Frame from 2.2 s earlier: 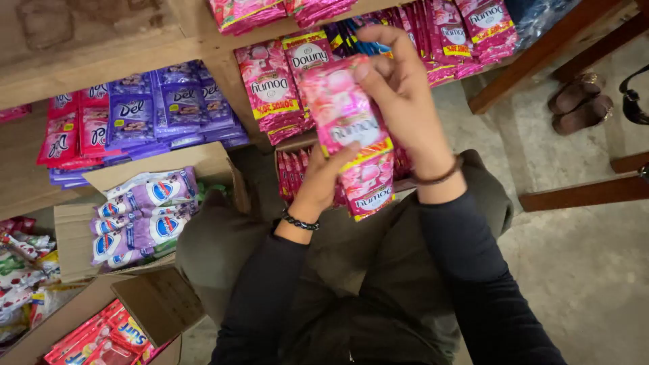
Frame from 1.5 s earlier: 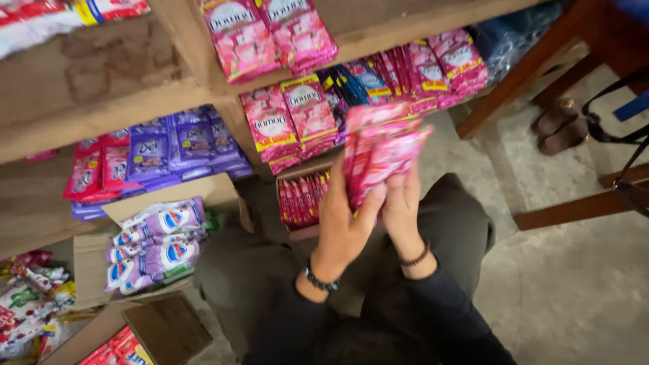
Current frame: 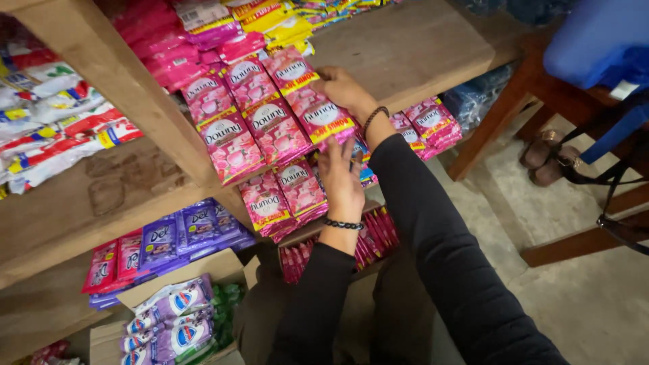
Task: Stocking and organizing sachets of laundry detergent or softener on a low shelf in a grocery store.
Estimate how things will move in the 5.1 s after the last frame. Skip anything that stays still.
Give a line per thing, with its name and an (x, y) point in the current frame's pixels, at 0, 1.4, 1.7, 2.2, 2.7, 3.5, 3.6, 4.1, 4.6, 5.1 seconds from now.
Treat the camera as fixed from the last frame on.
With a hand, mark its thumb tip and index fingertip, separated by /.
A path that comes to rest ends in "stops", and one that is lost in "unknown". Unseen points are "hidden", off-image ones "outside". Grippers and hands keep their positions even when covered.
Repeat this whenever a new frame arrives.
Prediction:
pink Downy sachet strip: (308, 97) (310, 143) stops
pink Downy sachet strip: hidden hidden hidden hidden hidden (290, 280) (291, 274) (274, 270) (335, 226) (303, 221)
left hand: (331, 143)/(334, 142) (321, 219)/(325, 215) (323, 234)/(320, 230) (282, 272)/(276, 272) (305, 276)/(292, 273) (251, 284)/(251, 264) (243, 276)/(244, 262) (220, 290)/(213, 285) (251, 302)/(241, 302) (262, 249)/(258, 215)
right hand: (312, 87)/(309, 78) (372, 206)/(368, 202) (357, 226)/(354, 220) (315, 275)/(306, 268) (309, 293)/(310, 264) (294, 265)/(287, 253) (291, 286)/(269, 261) (310, 259)/(271, 300) (434, 187)/(392, 160) (353, 186)/(321, 194)

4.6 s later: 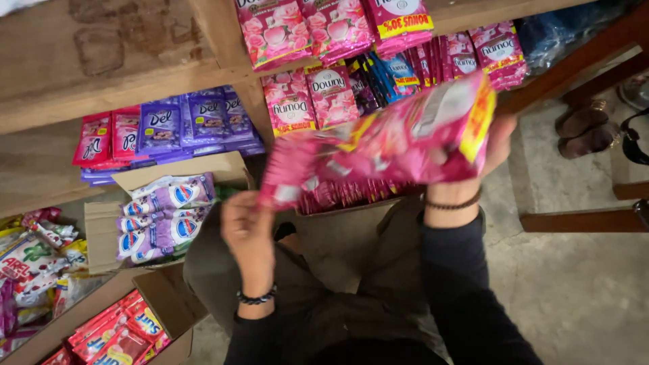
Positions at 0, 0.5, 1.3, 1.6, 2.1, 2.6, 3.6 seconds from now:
pink Downy sachet strip: (380, 142) (365, 120) (254, 91) (188, 93) (133, 175) (214, 133) (316, 88)
left hand: (267, 200)/(256, 198) (306, 143)/(308, 102) (259, 119)/(255, 87) (181, 107)/(154, 79) unknown
right hand: (515, 124)/(472, 81) (449, 88)/(399, 92) (294, 88)/(301, 102) (285, 160)/(272, 150) (281, 193)/(271, 184) (408, 113)/(406, 92) (337, 58)/(346, 33)

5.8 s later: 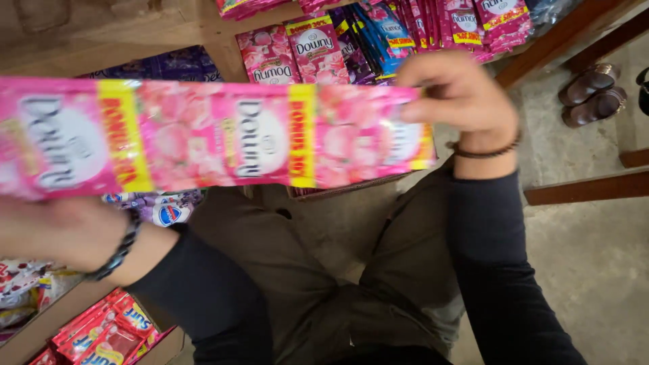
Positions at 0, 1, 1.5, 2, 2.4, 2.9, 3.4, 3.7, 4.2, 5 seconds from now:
pink Downy sachet strip: (218, 137) (352, 99) (386, 112) (375, 118) (413, 122) (395, 74) outside outside outside outside
right hand: (400, 121)/(401, 105) (471, 77)/(513, 16) (404, 51)/(429, 7) (392, 67)/(423, 7) (433, 125)/(434, 85) (410, 58)/(428, 2) outside outside (294, 14)/outside outside

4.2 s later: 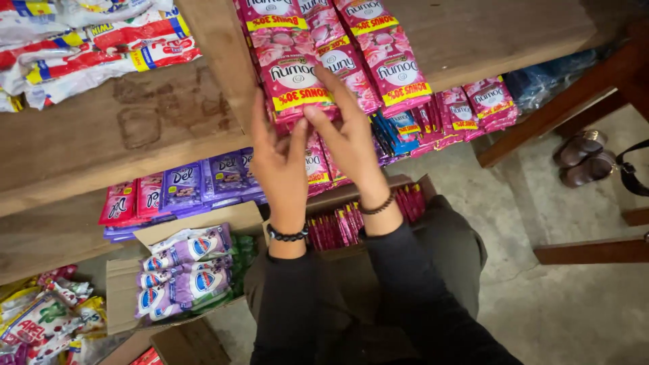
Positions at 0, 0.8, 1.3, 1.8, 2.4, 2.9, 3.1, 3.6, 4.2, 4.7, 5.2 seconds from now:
pink Downy sachet strip: (287, 56) (281, 68) (288, 70) (293, 90) (291, 63) stops
pink Downy sachet strip: hidden hidden hidden hidden hidden hidden (353, 197) (403, 150) (442, 159) (419, 142) (352, 134)
left hand: (302, 122)/(256, 94) (308, 128)/(280, 100) (319, 128)/(283, 93) (319, 135)/(282, 102) (334, 207)/(333, 202) (355, 207)/(354, 208) (354, 197)/(352, 196) (408, 165)/(402, 137) (381, 158)/(390, 144) (413, 180)/(412, 147) (353, 149)/(365, 133)
right hand: (308, 110)/(318, 68) (275, 20)/(269, 13) (302, 9)/(295, 13) unknown

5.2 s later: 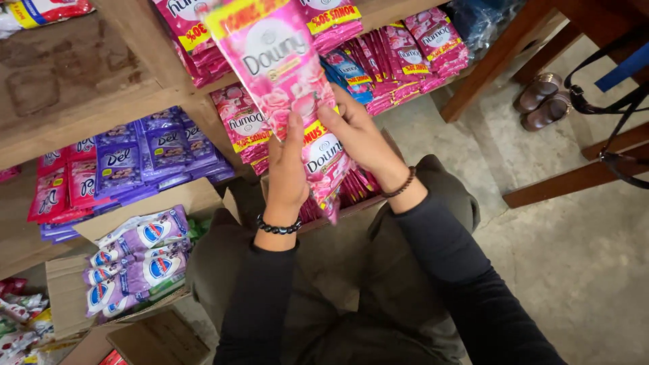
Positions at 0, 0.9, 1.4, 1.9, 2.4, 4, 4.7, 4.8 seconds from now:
pink Downy sachet strip: (292, 101) (129, 153) (170, 149) (319, 134) (339, 166) outside outside outside
left hand: (293, 117)/(306, 100) outside outside (308, 153)/(318, 133) (344, 165)/(346, 142) (341, 57)/(322, 39) (252, 59)/(258, 20) (250, 58)/(251, 30)
right hand: (318, 114)/(306, 89) (311, 180)/(304, 171) (393, 116)/(394, 87) (377, 118)/(407, 67) (343, 113)/(346, 81) outside outside outside

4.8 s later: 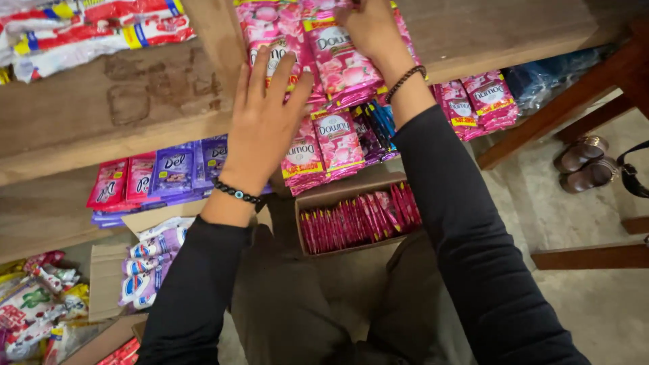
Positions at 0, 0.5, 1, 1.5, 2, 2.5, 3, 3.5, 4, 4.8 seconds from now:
pink Downy sachet strip: (342, 49) (331, 54) (327, 46) (398, 101) stops
pink Downy sachet strip: hidden hidden hidden hidden (365, 205) (381, 181) (355, 135) (419, 150) (399, 162) (225, 193)
left hand: (300, 102)/(306, 78) (316, 110)/(317, 59) (318, 115)/(307, 53) (361, 213)/(360, 207) (360, 215)/(361, 213) (360, 189)/(361, 171) (339, 143)/(346, 133) (377, 169)/(367, 129) (422, 205)/(408, 174) unknown
right hand: (336, 13)/outside (317, 4)/outside (360, 26)/outside (430, 178)/(430, 174) (382, 217)/(381, 204) (410, 173)/(404, 150) (378, 175)/(372, 142) (465, 118)/(462, 106) (427, 125)/(432, 117) (356, 230)/(343, 216)

